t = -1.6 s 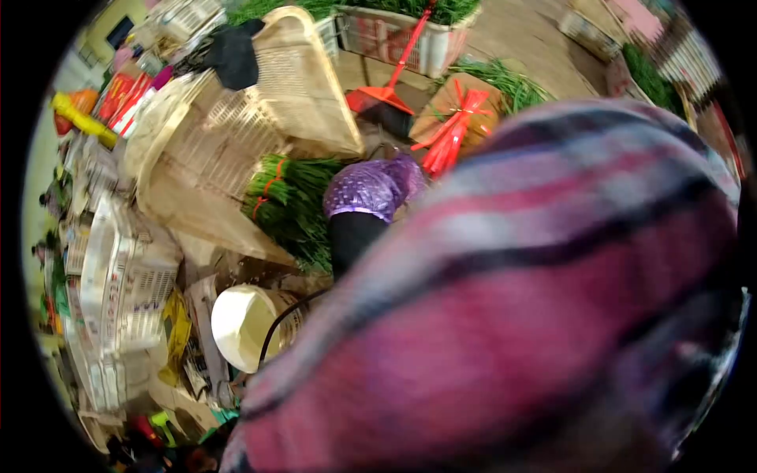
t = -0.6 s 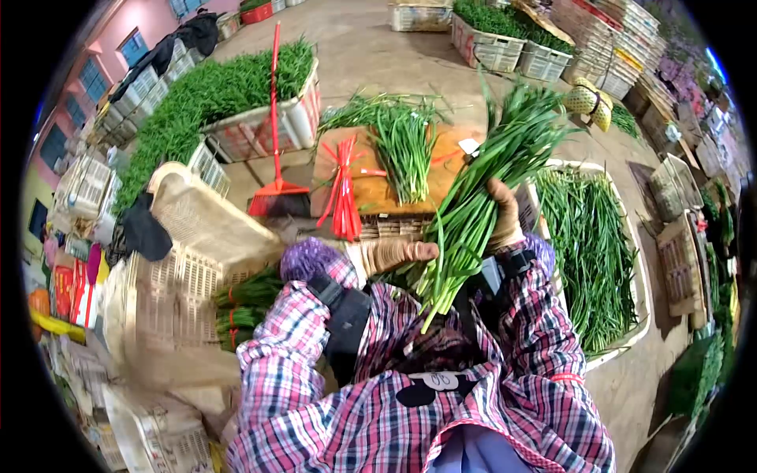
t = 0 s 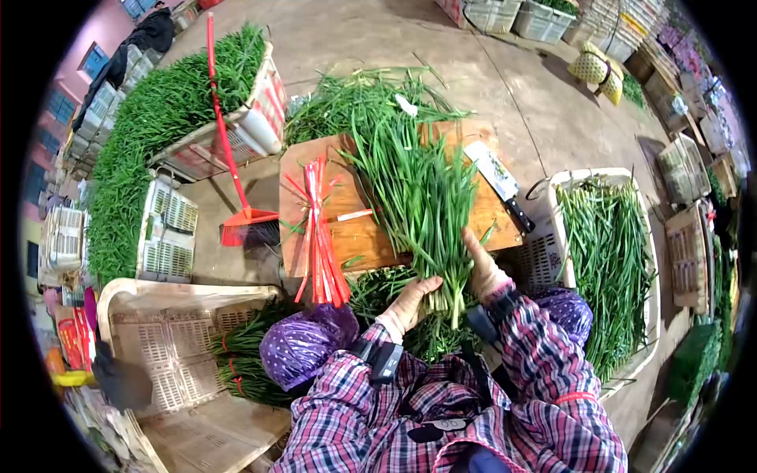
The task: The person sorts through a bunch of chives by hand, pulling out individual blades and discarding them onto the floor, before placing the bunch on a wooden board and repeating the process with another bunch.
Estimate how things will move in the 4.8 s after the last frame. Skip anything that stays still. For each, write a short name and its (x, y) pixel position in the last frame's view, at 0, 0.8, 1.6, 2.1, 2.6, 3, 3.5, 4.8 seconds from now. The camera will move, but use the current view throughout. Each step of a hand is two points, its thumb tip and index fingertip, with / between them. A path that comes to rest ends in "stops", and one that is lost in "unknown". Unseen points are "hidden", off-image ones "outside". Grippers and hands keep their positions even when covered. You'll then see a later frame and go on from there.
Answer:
large bunch of green chives: (441, 225) (453, 236) stops
thin limp chive blade: hidden hidden hidden hidden hidden (403, 395) (383, 382) (383, 382)
left hand: (441, 276)/(451, 273) (445, 284)/(452, 280) (443, 279)/(450, 278) (440, 280)/(456, 281) (441, 284)/(451, 283) (439, 281)/(454, 281) (439, 282)/(454, 282) (434, 287)/(452, 288)
right hand: (468, 225)/(442, 228) (476, 279)/(470, 275) (471, 269)/(460, 268) (474, 274)/(479, 259) (451, 306)/(460, 305) (427, 403)/(431, 401) (441, 325)/(434, 342) (507, 309)/(497, 309)

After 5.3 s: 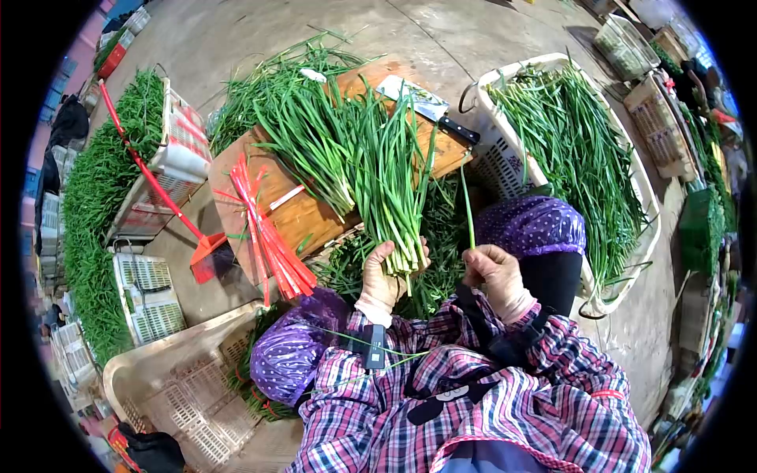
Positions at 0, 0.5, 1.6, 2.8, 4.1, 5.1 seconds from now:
large bunch of green chives: (390, 183) (392, 185) (392, 182) (380, 217) (410, 244) (407, 253)
single stiff chive stalk: (468, 210) (673, 293) hidden hidden hidden hidden
left hand: (388, 238)/(412, 231) (389, 241)/(413, 233) (398, 245)/(409, 240) (389, 311)/(394, 304) (405, 365)/(401, 358) (412, 362)/(411, 350)
right hand: (473, 249)/(469, 255) (650, 324)/(645, 324) (417, 256)/(426, 248) (422, 321)/(423, 300) (429, 325)/(415, 313) (471, 278)/(469, 271)

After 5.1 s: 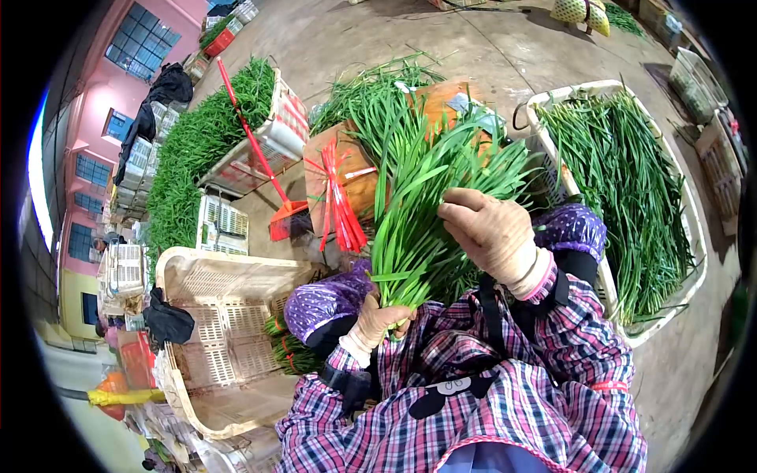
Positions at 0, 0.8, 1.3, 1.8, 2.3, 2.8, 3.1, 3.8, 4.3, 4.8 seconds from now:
large bunch of green chives: (428, 213) (426, 210) (440, 231) (446, 223) (446, 200) (461, 207) (447, 200) (438, 219) (436, 211) (450, 222)
left hand: (409, 306)/(414, 299) (401, 308)/(405, 302) (406, 309)/(405, 296) (410, 307)/(407, 300) (408, 304)/(408, 294) (416, 306)/(411, 281) (412, 307)/(419, 286) (402, 313)/(409, 301) stops
right hand: (455, 219)/(452, 211) (460, 214)/(455, 199) (451, 192)/(445, 178) (433, 240)/(429, 230) (401, 257)/(411, 250) (363, 268)/(371, 257) (385, 294)/(358, 271) (503, 165)/(501, 142) (464, 235)/(465, 225) (478, 193)/(492, 193)

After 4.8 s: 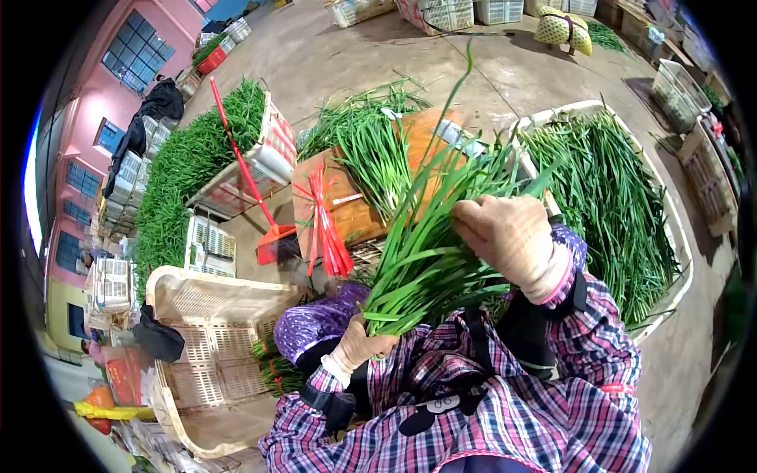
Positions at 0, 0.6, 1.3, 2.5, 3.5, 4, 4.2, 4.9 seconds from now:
large bunch of green chives: (435, 246) (438, 255) (453, 231) (440, 247) (434, 260) (443, 256) (449, 263) (429, 235)
right hand: (461, 218)/(475, 218) (456, 226)/(459, 218) (415, 271)/(401, 265) (600, 154)/(591, 137) (449, 244)/(448, 235) (420, 271)/(414, 262) (431, 277)/(425, 270) (415, 258)/(422, 251)

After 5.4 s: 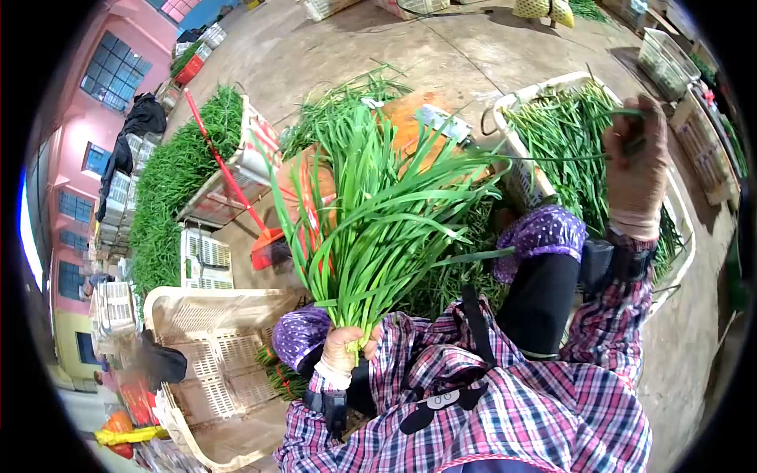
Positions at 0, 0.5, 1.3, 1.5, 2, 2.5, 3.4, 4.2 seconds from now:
large bunch of green chives: (376, 231) (376, 228) (388, 239) (384, 227) (388, 233) (411, 245) (420, 255) (380, 236)
left hand: (358, 327)/(377, 318) (360, 327)/(379, 323) (373, 340)/(387, 326) (371, 337)/(384, 323) (370, 341)/(382, 318) (386, 347)/(389, 326) (383, 357)/(389, 332) (356, 352)/(373, 339)
right hand: (655, 113)/(633, 91) (614, 126)/(590, 117) (428, 233)/(428, 211) (420, 267)/(430, 250) (442, 259)/(440, 240) (454, 226)/(460, 212) (553, 117)/(558, 96) (558, 145)/(552, 136)

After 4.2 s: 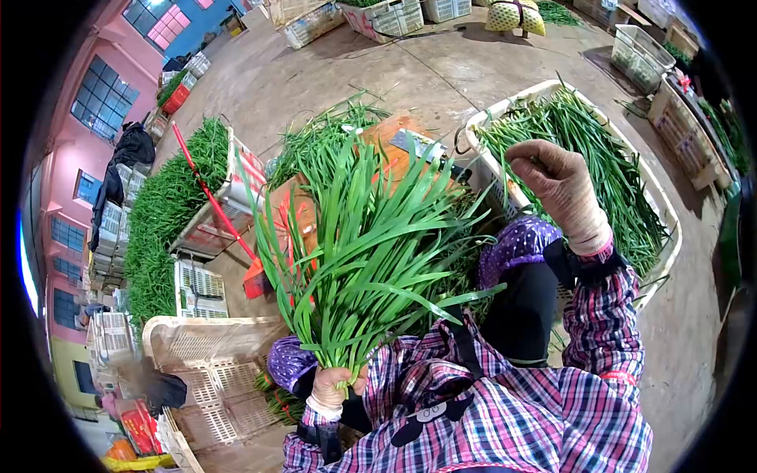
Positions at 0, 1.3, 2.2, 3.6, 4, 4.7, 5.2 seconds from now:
large bunch of green chives: (361, 260) (354, 255) (360, 256) (408, 228) (415, 234) (374, 255) (341, 257)
thin chive stalk with a bud: hidden (467, 245) (462, 271) (647, 385) hidden hidden hidden
left hand: (345, 371)/(361, 358) (349, 368)/(365, 354) (351, 362)/(362, 346) (365, 315)/(378, 320) (366, 326)/(382, 326) (352, 365)/(374, 370) (345, 380)/(369, 386)
right hand: (518, 158)/(511, 151) (397, 297)/(398, 288) (372, 326)/(365, 316) (670, 330)/(665, 334) (581, 409)/(598, 395) (434, 342)/(421, 321) (362, 364)/(358, 343)

